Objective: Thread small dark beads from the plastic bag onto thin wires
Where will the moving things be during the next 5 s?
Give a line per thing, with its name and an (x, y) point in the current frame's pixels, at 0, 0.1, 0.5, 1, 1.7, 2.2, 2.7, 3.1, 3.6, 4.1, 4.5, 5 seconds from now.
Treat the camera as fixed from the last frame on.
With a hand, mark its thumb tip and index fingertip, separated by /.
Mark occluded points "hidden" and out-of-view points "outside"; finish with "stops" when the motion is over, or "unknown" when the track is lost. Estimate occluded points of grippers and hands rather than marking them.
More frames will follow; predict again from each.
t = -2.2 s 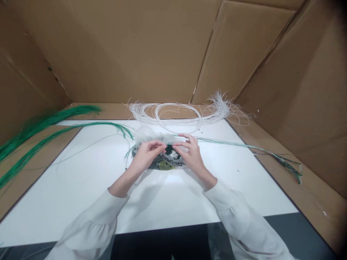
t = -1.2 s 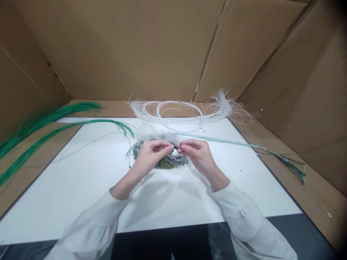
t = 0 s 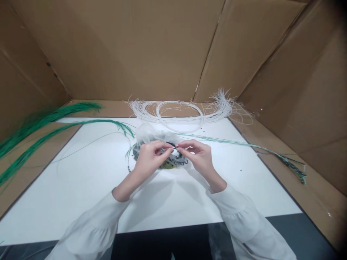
right hand: (178, 150)/(178, 146) (178, 150)/(178, 147) (178, 150)/(176, 148) (179, 151)/(175, 148) (179, 151)/(174, 152) (178, 148)/(176, 145) (174, 152)/(171, 151) (178, 146)/(176, 146) (181, 147)/(181, 144) stops

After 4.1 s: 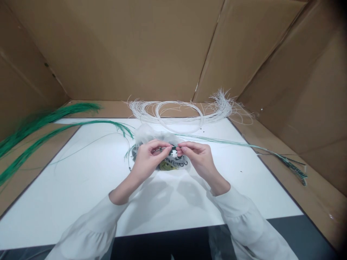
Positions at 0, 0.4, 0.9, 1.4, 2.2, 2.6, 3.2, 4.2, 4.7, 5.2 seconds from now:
right hand: (181, 149)/(179, 145) (181, 149)/(180, 145) (180, 149)/(180, 146) (178, 152)/(178, 147) (178, 151)/(177, 151) (178, 152)/(176, 153) (177, 152)/(175, 154) (180, 150)/(178, 152) (178, 151)/(177, 156) (178, 151)/(176, 152)

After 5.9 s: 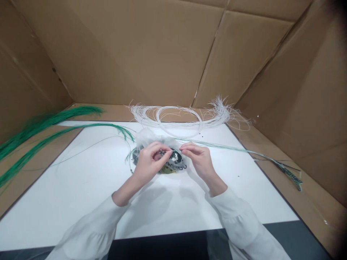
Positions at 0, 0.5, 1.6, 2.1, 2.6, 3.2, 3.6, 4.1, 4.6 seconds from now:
small dark bead: (181, 149) (181, 152) (179, 175) (179, 175) (179, 175) (179, 175) (179, 175) (182, 157) (175, 150)
left hand: (170, 152)/(171, 153) (171, 153)/(172, 154) (166, 149)/(167, 150) (153, 144)/(154, 145) (153, 144)/(154, 145) (154, 144)/(155, 144) (155, 143)/(155, 144) (160, 147)/(161, 149) (164, 153)/(167, 152)
right hand: (181, 151)/(180, 150) (181, 153)/(182, 152) (178, 153)/(177, 152) (172, 176)/(168, 159) (222, 177)/(234, 171) (186, 152)/(186, 144) (195, 165)/(193, 159) (184, 157)/(181, 157) (176, 152)/(175, 149)

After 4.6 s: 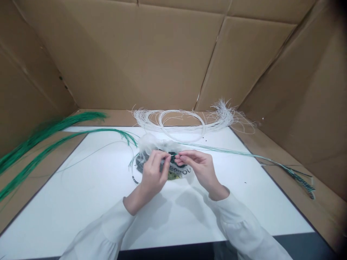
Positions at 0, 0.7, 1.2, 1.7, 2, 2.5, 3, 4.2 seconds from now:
left hand: (168, 159)/(171, 158) (170, 162)/(174, 162) (170, 162)/(174, 162) (169, 162)/(173, 162) (170, 162)/(174, 162) (171, 162)/(174, 162) stops

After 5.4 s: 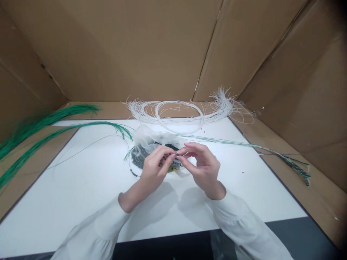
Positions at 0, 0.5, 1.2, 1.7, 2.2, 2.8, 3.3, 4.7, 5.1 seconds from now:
small dark bead: (177, 155) (191, 145) (204, 136) stops
left hand: (173, 155)/(176, 157) (171, 154)/(174, 155) (168, 150)/(169, 151) (163, 146)/(164, 147) (165, 147)/(167, 149) (167, 149)/(168, 151) (169, 152)/(172, 154) (172, 154)/(174, 157) (171, 154)/(174, 157)
right hand: (180, 158)/(184, 145) (195, 145)/(200, 135) (208, 135)/(204, 134) (180, 151)/(177, 153) (177, 153)/(175, 154) (178, 151)/(177, 151) (180, 152)/(182, 147) (181, 154)/(183, 149) (181, 153)/(183, 150)

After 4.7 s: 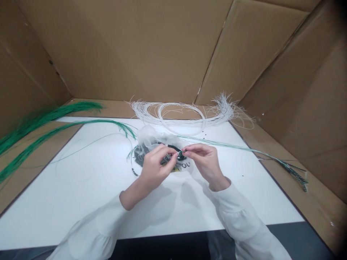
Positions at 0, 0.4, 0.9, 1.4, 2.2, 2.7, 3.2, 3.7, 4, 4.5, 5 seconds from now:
right hand: (184, 154)/(187, 149) (184, 154)/(186, 150) (184, 153)/(186, 150) (182, 156)/(185, 147) (182, 155)/(184, 150) (182, 155)/(182, 150) (182, 154)/(182, 150) (180, 156)/(179, 155) stops

